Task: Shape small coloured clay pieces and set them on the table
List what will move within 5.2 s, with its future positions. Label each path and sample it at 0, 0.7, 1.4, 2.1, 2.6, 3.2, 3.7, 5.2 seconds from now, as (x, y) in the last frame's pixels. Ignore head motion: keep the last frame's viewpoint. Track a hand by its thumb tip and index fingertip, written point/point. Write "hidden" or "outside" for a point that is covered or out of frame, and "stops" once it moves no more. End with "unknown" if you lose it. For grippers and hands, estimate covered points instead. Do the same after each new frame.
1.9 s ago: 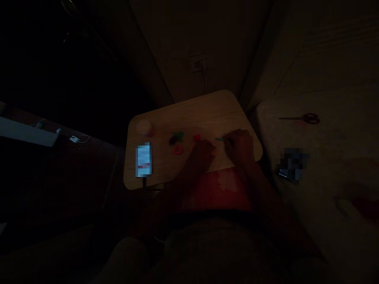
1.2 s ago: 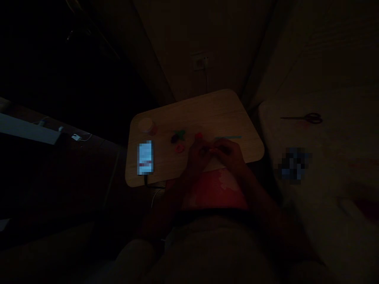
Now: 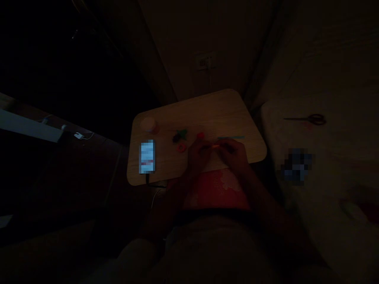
small square orange clay piece: (216, 146) (215, 147) (217, 147) (218, 147) (219, 148) (218, 149) (216, 149) (219, 155)
left hand: (217, 147)/(213, 148) (216, 146)/(213, 147) (221, 153)/(218, 144) (220, 153)/(222, 144) (220, 152)/(222, 145) (223, 155)/(221, 146) (220, 152)/(220, 145) (225, 162)/(224, 151)
right hand: (216, 148)/(216, 146) (215, 149)/(217, 146) (214, 147)/(216, 150) (214, 149)/(216, 152) (214, 149)/(216, 152) (214, 151)/(216, 153) (215, 148)/(213, 150) (216, 151)/(210, 154)

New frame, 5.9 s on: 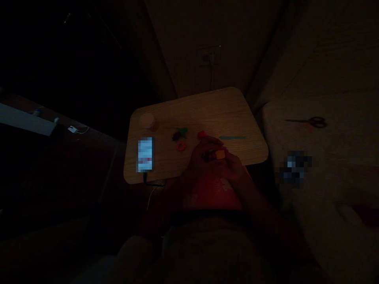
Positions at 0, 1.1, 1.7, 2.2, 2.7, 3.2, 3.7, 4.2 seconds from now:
left hand: (227, 165)/(224, 151) (224, 162)/(217, 151) (224, 162)/(217, 153) (225, 161)/(217, 153) (225, 161)/(217, 152) (224, 158)/(216, 149) (219, 153)/(218, 146) (219, 154)/(217, 150)
right hand: (221, 150)/(210, 153) (217, 150)/(212, 150) (218, 153)/(213, 151) (219, 152)/(213, 150) (218, 151)/(213, 150) (221, 146)/(217, 150) (217, 150)/(218, 151) (217, 150)/(220, 153)

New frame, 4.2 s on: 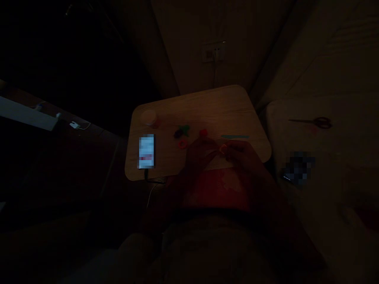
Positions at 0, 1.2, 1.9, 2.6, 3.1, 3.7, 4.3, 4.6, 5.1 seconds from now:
left hand: (221, 152)/(219, 149) (221, 151)/(218, 154) (221, 153)/(222, 148) (218, 150)/(218, 147) (218, 149)/(216, 148) stops
right hand: (220, 149)/(222, 152) (217, 151)/(220, 152) (218, 153)/(219, 151) (215, 147)/(217, 153) (216, 143)/(215, 146) (214, 147)/(216, 150) stops

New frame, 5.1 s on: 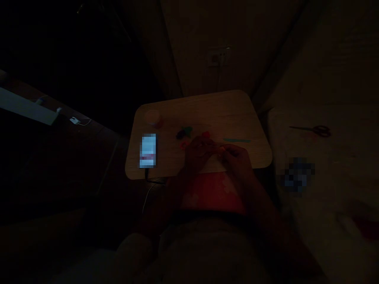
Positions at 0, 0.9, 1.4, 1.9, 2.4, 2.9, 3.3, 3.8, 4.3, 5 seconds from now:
left hand: (217, 150)/(220, 152) (223, 149)/(219, 149) (223, 150)/(219, 147) (225, 153)/(223, 150) (223, 153)/(220, 150) (224, 154)/(220, 151) (224, 155)/(219, 151) (228, 159)/(225, 150) (228, 160)/(227, 153) (228, 162)/(229, 154)
right hand: (217, 149)/(218, 153) (220, 150)/(223, 149) (222, 150)/(224, 150) (224, 154)/(223, 154) (223, 154)/(222, 152) (222, 154)/(222, 153) (224, 154)/(224, 154) (221, 152)/(222, 153) (220, 154)/(222, 156) (219, 159)/(220, 160)

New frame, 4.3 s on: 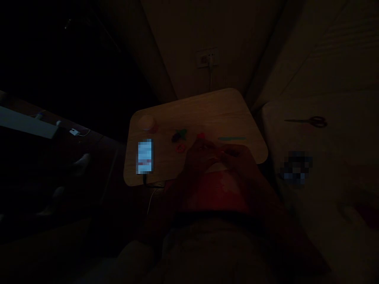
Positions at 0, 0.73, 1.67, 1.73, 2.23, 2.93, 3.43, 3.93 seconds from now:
small square orange clay piece: (219, 152) (219, 154) (219, 158) stops
left hand: (222, 160)/(222, 152) (223, 161)/(224, 153) (226, 168)/(224, 154) (226, 169)/(225, 155) (227, 166)/(228, 152) (225, 165)/(223, 152) (225, 168)/(225, 155) (224, 164)/(225, 157)
right hand: (214, 154)/(217, 156) (213, 159)/(216, 160) (225, 157)/(214, 156) (224, 157)/(212, 156) (223, 154)/(212, 154) (222, 153)/(213, 154) (215, 161)/(218, 163) (214, 163)/(219, 163)

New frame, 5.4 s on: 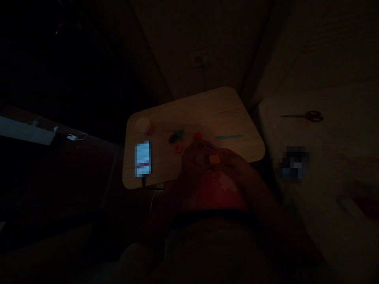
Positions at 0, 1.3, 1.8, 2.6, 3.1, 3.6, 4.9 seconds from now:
small square orange clay piece: (214, 159) (214, 150) (214, 150) (215, 152) (211, 146) hidden hidden
oblong orange clay piece: hidden hidden hidden hidden (197, 148) (205, 156) (207, 153)
left hand: (221, 166)/(216, 155) (216, 150)/(213, 151) (215, 150)/(211, 150) (216, 156)/(214, 148) (199, 149)/(197, 143) (207, 160)/(210, 152) (210, 154)/(210, 151)
right hand: (218, 157)/(210, 157) (216, 152)/(216, 154) (215, 154)/(216, 154) (214, 149)/(215, 153) (220, 142)/(219, 141) (206, 155)/(205, 155) (211, 155)/(211, 152)

